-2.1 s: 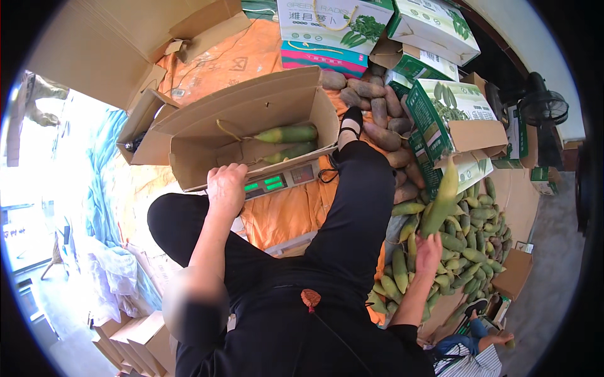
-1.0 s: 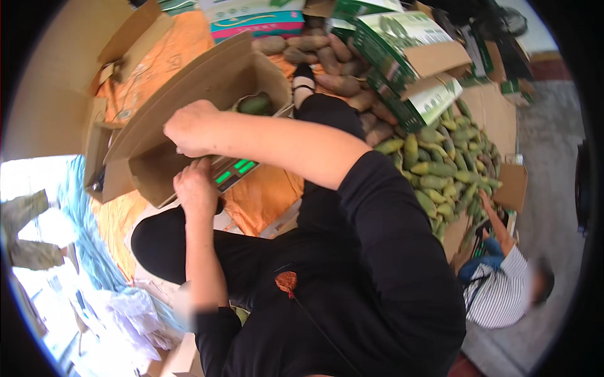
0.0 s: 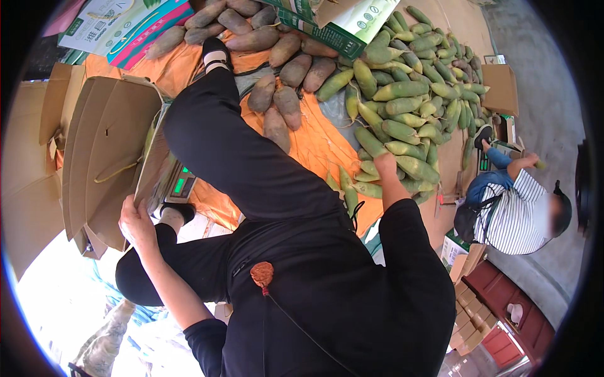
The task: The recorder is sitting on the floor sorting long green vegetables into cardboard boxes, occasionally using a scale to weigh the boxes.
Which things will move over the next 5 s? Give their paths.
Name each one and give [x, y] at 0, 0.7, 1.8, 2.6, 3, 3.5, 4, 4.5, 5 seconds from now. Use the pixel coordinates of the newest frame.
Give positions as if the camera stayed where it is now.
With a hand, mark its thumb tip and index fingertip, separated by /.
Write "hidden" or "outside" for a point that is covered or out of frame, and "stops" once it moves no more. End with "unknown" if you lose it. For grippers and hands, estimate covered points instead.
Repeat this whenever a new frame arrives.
long green radish: [371, 143] [368, 146] [199, 55] [134, 159] stops
long green radish: [401, 90] [401, 90] [401, 90] [401, 90] [401, 90] [401, 90] [391, 85] [321, 82] [172, 60]
right hand: [373, 159]/[377, 157] [371, 164]/[375, 165] [228, 61]/[228, 45] [207, 58]/[203, 55] [330, 113]/[330, 112] [390, 114]/[388, 95] [386, 110]/[385, 97] [330, 94]/[341, 74] [189, 82]/[180, 35]

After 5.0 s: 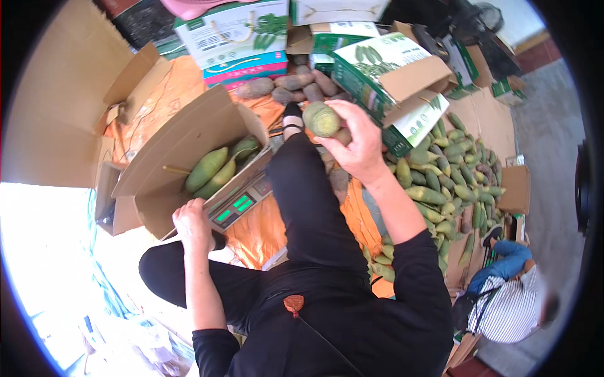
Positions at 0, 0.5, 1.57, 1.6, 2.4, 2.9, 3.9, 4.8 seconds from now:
long green radish: [322, 119] [190, 158] hidden hidden hidden [222, 184] stops
long green radish: hidden hidden [426, 253] [426, 253] [426, 253] [419, 240] [236, 115] [232, 160]
left hand: [205, 210]/[203, 206] [207, 206]/[207, 206] [200, 209]/[198, 203] [201, 208]/[198, 202] [205, 208]/[202, 204] [204, 209]/[203, 203] [207, 209]/[208, 208] [211, 206]/[202, 193]
right hand: [322, 138]/[335, 106] [202, 175]/[195, 149] [387, 233]/[390, 230] [388, 236]/[390, 234] [424, 255]/[427, 247] [416, 258]/[420, 246] [242, 125]/[225, 87] [366, 162]/[365, 153]

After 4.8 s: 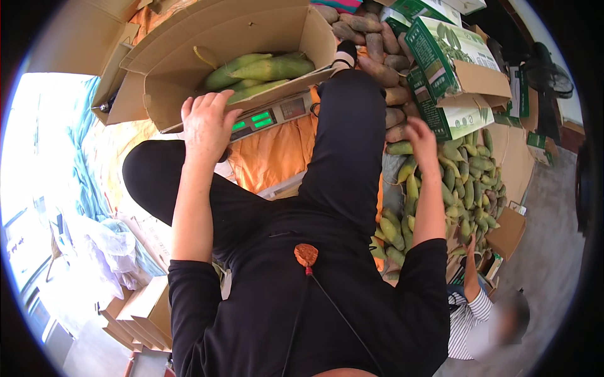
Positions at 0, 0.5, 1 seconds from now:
right hand: [406, 129]/[407, 120] [374, 207]/[373, 205] [365, 215]/[365, 213]

